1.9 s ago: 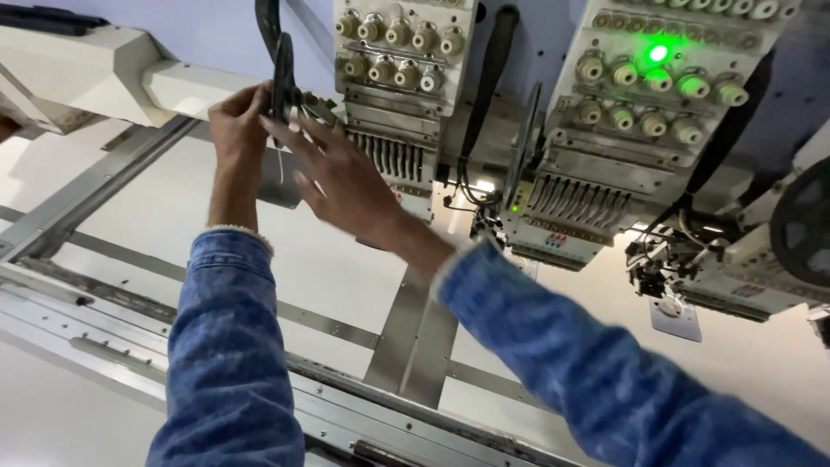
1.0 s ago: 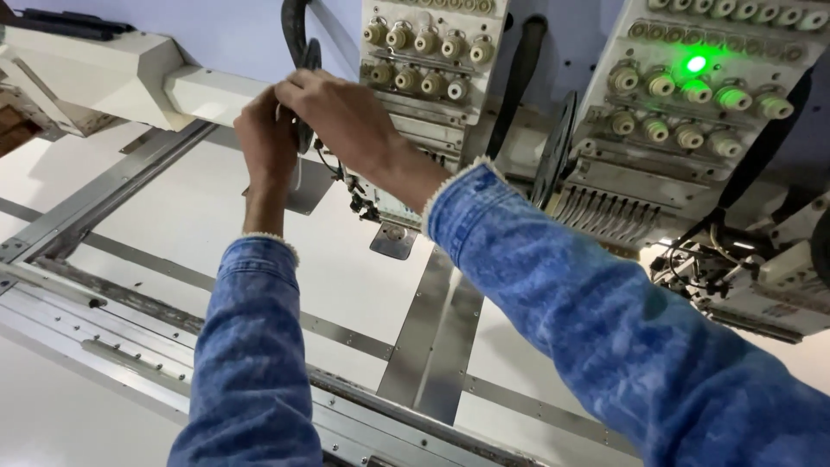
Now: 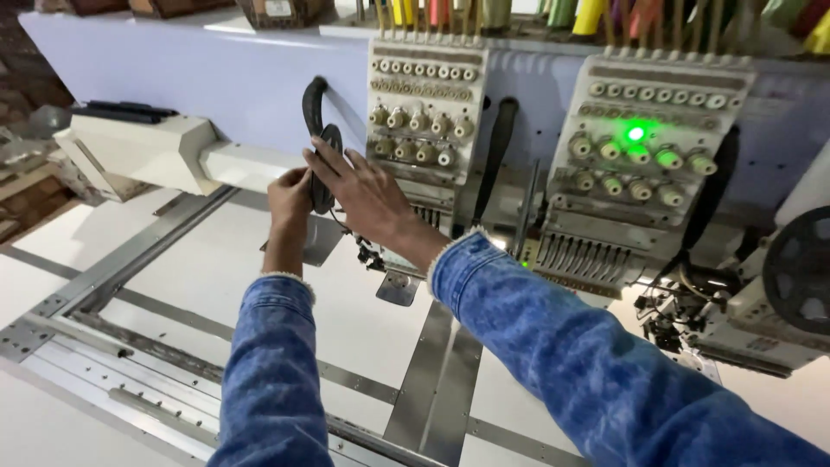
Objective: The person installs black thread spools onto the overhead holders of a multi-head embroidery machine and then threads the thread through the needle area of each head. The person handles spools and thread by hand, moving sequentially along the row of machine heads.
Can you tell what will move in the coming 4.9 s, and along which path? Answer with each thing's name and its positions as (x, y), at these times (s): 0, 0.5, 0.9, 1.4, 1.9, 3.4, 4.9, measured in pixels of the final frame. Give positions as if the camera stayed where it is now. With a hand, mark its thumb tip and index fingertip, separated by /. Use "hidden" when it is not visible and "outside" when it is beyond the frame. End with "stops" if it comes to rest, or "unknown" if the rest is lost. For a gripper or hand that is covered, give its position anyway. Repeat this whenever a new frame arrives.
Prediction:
left hand: (317, 164)/(317, 169) (384, 293)/(384, 289) outside outside outside outside outside
right hand: (343, 188)/(299, 150) (434, 345)/(433, 336) outside outside outside outside outside

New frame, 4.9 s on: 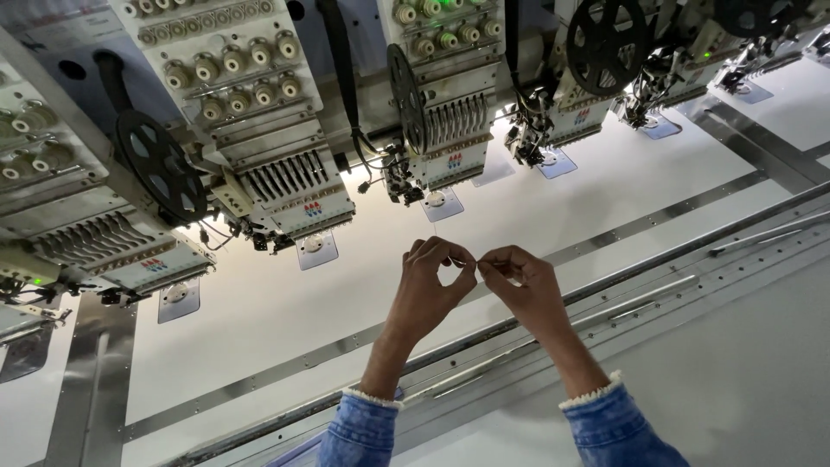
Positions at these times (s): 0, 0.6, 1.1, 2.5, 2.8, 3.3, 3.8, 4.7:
thin thread strand: (475, 263) (486, 277) (484, 262) (483, 269) (492, 276) (477, 239) (485, 273) (479, 287)
left hand: (475, 267)/(472, 264) (485, 286)/(479, 283) (472, 267)/(471, 263) (477, 273)/(477, 271) (483, 286)/(491, 280) (475, 250)/(476, 238) (475, 277)/(479, 271) (472, 271)/(448, 272)
right hand: (484, 269)/(476, 261) (490, 285)/(481, 291) (498, 263)/(489, 266) (489, 275)/(485, 267) (499, 282)/(490, 283) (494, 431)/(500, 427) (492, 276)/(478, 278) (487, 299)/(480, 303)

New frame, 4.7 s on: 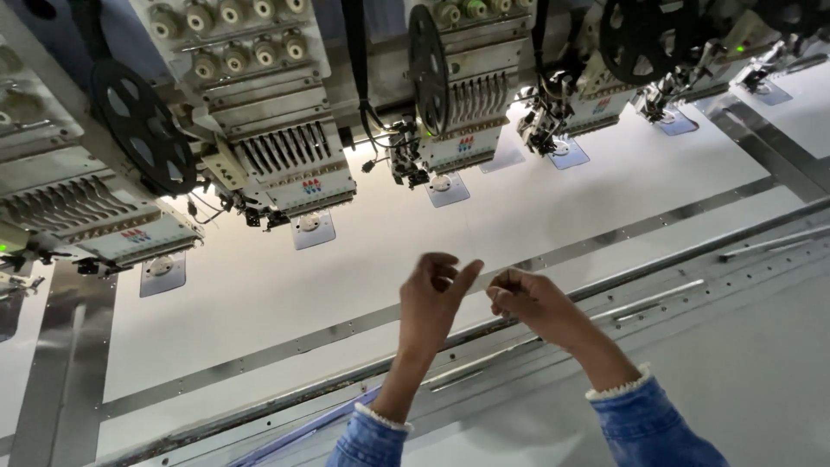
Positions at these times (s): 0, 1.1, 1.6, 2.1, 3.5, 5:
thin thread strand: (485, 280) (421, 231) (413, 212) (411, 206) (403, 192) (409, 188)
left hand: (482, 265)/(454, 263) (414, 225)/(416, 231) (403, 211)/(405, 218) (402, 203)/(402, 209) (392, 189)/(395, 191) (405, 185)/(407, 187)
right hand: (493, 293)/(485, 297) (424, 230)/(423, 237) (416, 210)/(419, 214) (413, 205)/(415, 211) (414, 196)/(415, 198) (407, 185)/(414, 191)

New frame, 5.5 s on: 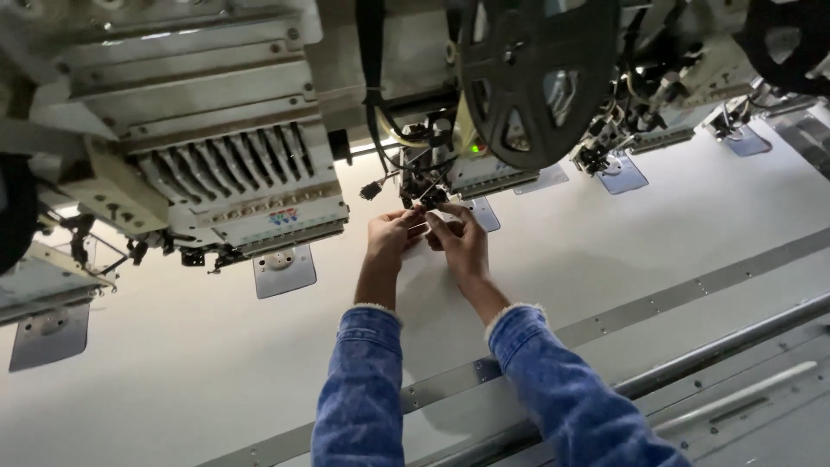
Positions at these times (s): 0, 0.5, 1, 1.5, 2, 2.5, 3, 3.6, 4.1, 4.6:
left hand: (422, 204)/(422, 211) (427, 204)/(425, 214) (421, 210)/(418, 215) (424, 207)/(422, 212) (425, 212)/(422, 214) (427, 210)/(423, 215) (429, 210)/(425, 214) (412, 214)/(407, 209) (416, 176)/(412, 185) (340, 357)/(264, 343)
right hand: (427, 214)/(437, 209) (432, 226)/(444, 204) (425, 210)/(425, 224) (434, 216)/(446, 205) (430, 228)/(432, 207) (435, 235)/(436, 206) (456, 230)/(460, 210) (448, 233)/(452, 195) (442, 238)/(445, 205) (438, 238)/(447, 210)

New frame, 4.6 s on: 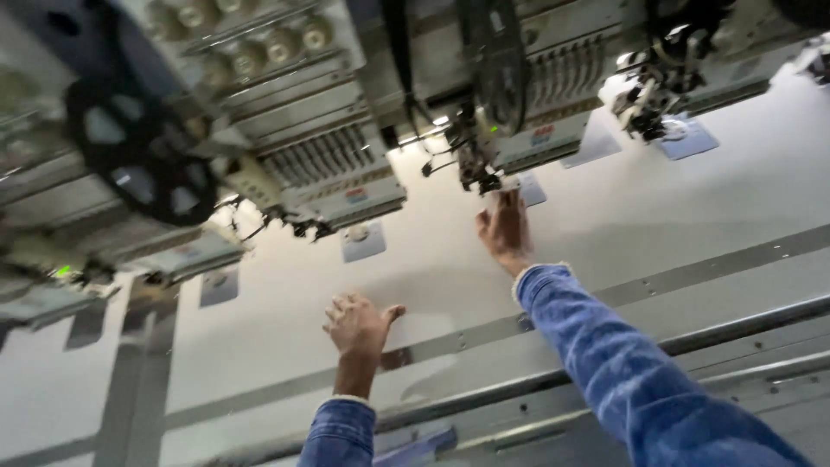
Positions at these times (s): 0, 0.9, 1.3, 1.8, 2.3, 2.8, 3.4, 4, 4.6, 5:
thin thread strand: hidden hidden (257, 263) (292, 268) (308, 264) (309, 249) (303, 243) stops
left hand: (404, 308)/(348, 296) (258, 267)/(252, 261) (251, 254)/(260, 251) (283, 266)/(288, 264) (299, 263)/(306, 265) (295, 249)/(302, 247) (298, 243)/(305, 245) stops
right hand: (485, 210)/(493, 185) (394, 329)/(420, 300) (253, 290)/(272, 257) (296, 275)/(302, 277) (313, 262)/(318, 265) (326, 251)/(329, 259) (302, 249)/(317, 246) stops

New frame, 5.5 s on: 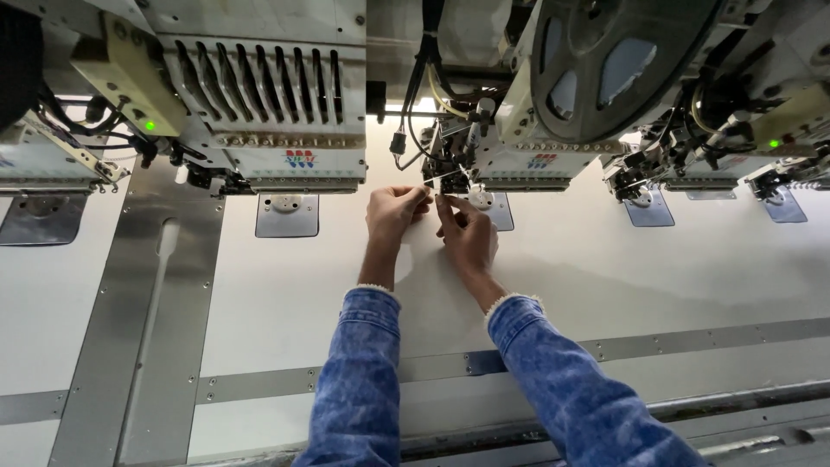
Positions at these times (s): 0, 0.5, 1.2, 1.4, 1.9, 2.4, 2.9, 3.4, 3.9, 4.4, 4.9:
left hand: (425, 190)/(425, 193) (427, 190)/(429, 191) (432, 189)/(428, 190) (432, 193)/(431, 192) (432, 189)/(434, 191) (435, 194)/(436, 194) (443, 188)/(442, 192) (442, 189)/(439, 194) (441, 194)/(438, 194) stops
right hand: (439, 195)/(445, 198) (438, 194)/(440, 195) (435, 194)/(439, 199) (439, 195)/(442, 199) (438, 194)/(441, 200) (441, 197)/(443, 199) (450, 208)/(455, 188) (455, 209)/(456, 187) (446, 212)/(452, 189) (446, 214)/(451, 190) (463, 217)/(479, 186)

